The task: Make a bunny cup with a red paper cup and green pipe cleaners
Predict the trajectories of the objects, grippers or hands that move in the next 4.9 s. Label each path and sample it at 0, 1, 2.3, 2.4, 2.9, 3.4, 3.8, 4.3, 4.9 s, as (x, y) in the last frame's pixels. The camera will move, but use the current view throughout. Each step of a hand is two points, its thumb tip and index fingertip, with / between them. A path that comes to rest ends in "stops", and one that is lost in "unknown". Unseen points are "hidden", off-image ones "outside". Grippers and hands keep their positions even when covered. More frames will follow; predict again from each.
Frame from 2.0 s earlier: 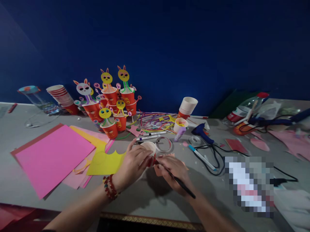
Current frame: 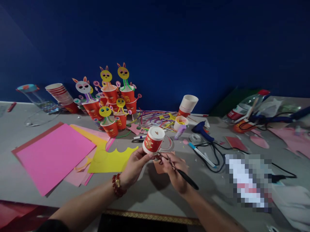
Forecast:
red paper cup: (154, 140) (145, 152) (150, 157) (150, 157) (150, 157) (145, 170) (143, 175) (150, 148) (147, 150)
black-handled scissors: (177, 170) (178, 167) (178, 167) (178, 165) (178, 167) (177, 176) (176, 181) (179, 162) (175, 169)
left hand: (154, 154)/(155, 149) (137, 142)/(146, 145) (155, 169)/(156, 144) (154, 167)/(157, 144) (152, 165)/(158, 146) (149, 172)/(156, 157) (149, 169)/(156, 164) (150, 160)/(149, 137) (153, 151)/(151, 147)
right hand: (163, 158)/(158, 157) (164, 160)/(160, 165) (164, 158)/(161, 161) (165, 156)/(161, 160) (164, 159)/(160, 162) (164, 171)/(158, 173) (162, 179)/(155, 184) (165, 156)/(163, 160) (159, 164)/(159, 169)

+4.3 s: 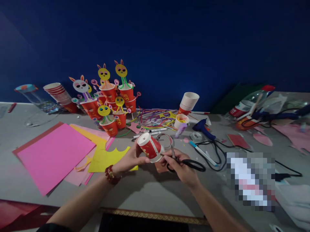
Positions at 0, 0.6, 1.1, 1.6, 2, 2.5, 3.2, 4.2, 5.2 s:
red paper cup: (150, 147) (147, 150) (148, 152) (145, 149) (143, 153) (144, 154) (145, 149) (149, 153) (158, 150)
black-handled scissors: (179, 162) (176, 169) (174, 180) (172, 165) (174, 164) (177, 167) (177, 174) (177, 179) (179, 169)
left hand: (150, 160)/(149, 136) (153, 151)/(151, 146) (154, 152)/(151, 148) (153, 157)/(146, 142) (154, 163)/(144, 144) (155, 162)/(146, 147) (148, 151)/(146, 143) (150, 148)/(150, 145) (160, 167)/(153, 147)
right hand: (165, 156)/(163, 160) (159, 164)/(159, 169) (161, 171)/(157, 175) (160, 158)/(162, 162) (161, 158)/(162, 162) (162, 160)/(162, 164) (161, 166)/(160, 168) (161, 169)/(159, 171) (164, 160)/(162, 165)

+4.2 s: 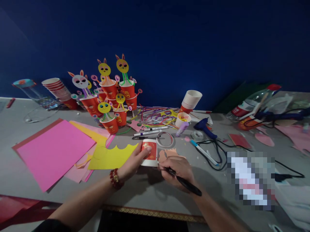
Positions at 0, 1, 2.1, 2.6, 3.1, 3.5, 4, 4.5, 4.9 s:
red paper cup: (150, 152) (159, 149) (152, 146) (148, 144) (145, 152) (142, 159) (144, 162) (142, 150) (145, 149)
black-handled scissors: (178, 178) (180, 168) (177, 167) (176, 161) (178, 168) (175, 167) (176, 166) (179, 165) (177, 168)
left hand: (151, 147)/(151, 143) (160, 166)/(154, 146) (151, 156)/(154, 141) (153, 157)/(151, 140) (152, 166)/(153, 143) (155, 171)/(147, 146) (157, 173)/(149, 149) (149, 158)/(146, 146) (148, 151)/(147, 146)
right hand: (162, 168)/(160, 170) (165, 159)/(163, 164) (163, 158)/(163, 165) (165, 152)/(162, 159) (164, 160)/(160, 168) (166, 156)/(161, 167) (166, 155)/(158, 167) (167, 155)/(161, 164) (164, 158)/(159, 167)

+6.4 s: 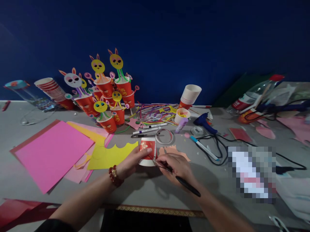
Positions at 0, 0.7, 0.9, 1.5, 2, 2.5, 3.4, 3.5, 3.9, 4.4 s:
red paper cup: (148, 151) (145, 152) (144, 153) (144, 153) (136, 143) (147, 151) (139, 146) (140, 146) (144, 148) (147, 147)
black-handled scissors: (176, 177) (177, 170) (176, 167) (176, 166) (188, 156) (184, 171) (194, 155) (192, 154) (184, 158) (184, 162)
left hand: (152, 149)/(154, 150) (152, 164)/(150, 148) (152, 167)/(149, 146) (151, 165)/(148, 145) (132, 145)/(143, 137) (147, 154)/(153, 147) (136, 148)/(144, 140) (135, 149)/(145, 140) (141, 154)/(147, 140) (146, 156)/(150, 143)
right hand: (159, 166)/(158, 164) (162, 159)/(164, 162) (162, 161)/(163, 162) (164, 166)/(163, 165) (170, 148)/(172, 148) (159, 163)/(160, 162) (176, 144)/(176, 145) (174, 143)/(176, 144) (166, 150)/(170, 151) (163, 156)/(163, 156)

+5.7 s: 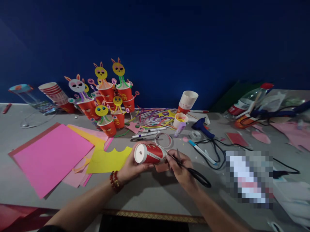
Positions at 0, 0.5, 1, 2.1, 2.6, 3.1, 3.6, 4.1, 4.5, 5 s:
red paper cup: (150, 153) (150, 154) (144, 150) (148, 155) (150, 154) (154, 156) (152, 160) (151, 161) (152, 156) (154, 155)
black-handled scissors: (184, 167) (184, 165) (186, 169) (175, 173) (176, 171) (174, 171) (174, 168) (175, 170) (175, 168) (175, 167)
left hand: (154, 166)/(149, 145) (154, 167)/(149, 145) (143, 155)/(144, 144) (139, 142)/(149, 137) (155, 166)/(152, 145) (155, 166)/(156, 148) (158, 171)/(159, 151) (156, 169)/(160, 152) (154, 163)/(151, 148) (152, 159)/(155, 158)
right hand: (166, 155)/(167, 164) (165, 157)/(165, 162) (168, 155)/(165, 158) (155, 168)/(158, 175) (158, 161)/(159, 167) (158, 163)/(160, 172) (157, 163)/(160, 173) (157, 165)/(161, 175) (158, 162)/(159, 171) (159, 159)/(159, 169)

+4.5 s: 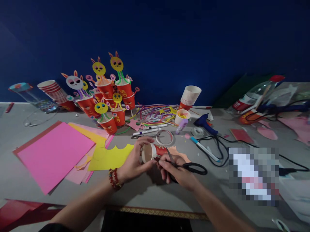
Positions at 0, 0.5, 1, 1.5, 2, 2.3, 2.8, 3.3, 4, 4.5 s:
red paper cup: (153, 153) (155, 152) (154, 152) (155, 153) (156, 157) (156, 157) (158, 163) (147, 167) (154, 157) (154, 155)
black-handled scissors: (177, 166) (177, 164) (176, 164) (177, 163) (180, 162) (178, 162) (192, 158) (180, 162) (185, 160) (185, 166)
left hand: (155, 161)/(151, 145) (153, 157)/(156, 155) (154, 156)/(154, 153) (154, 157)/(155, 154) (155, 159)/(156, 155) (155, 159)/(157, 155) (152, 156)/(151, 157) (145, 149)/(147, 149) (150, 151)/(155, 140) (153, 163)/(153, 138)
right hand: (159, 160)/(160, 169) (160, 157)/(160, 166) (161, 155)/(160, 167) (163, 155)/(161, 168) (164, 155)/(164, 169) (163, 155)/(163, 169) (173, 146)/(171, 153) (162, 159)/(159, 157) (165, 152)/(162, 150) (164, 159)/(161, 157)

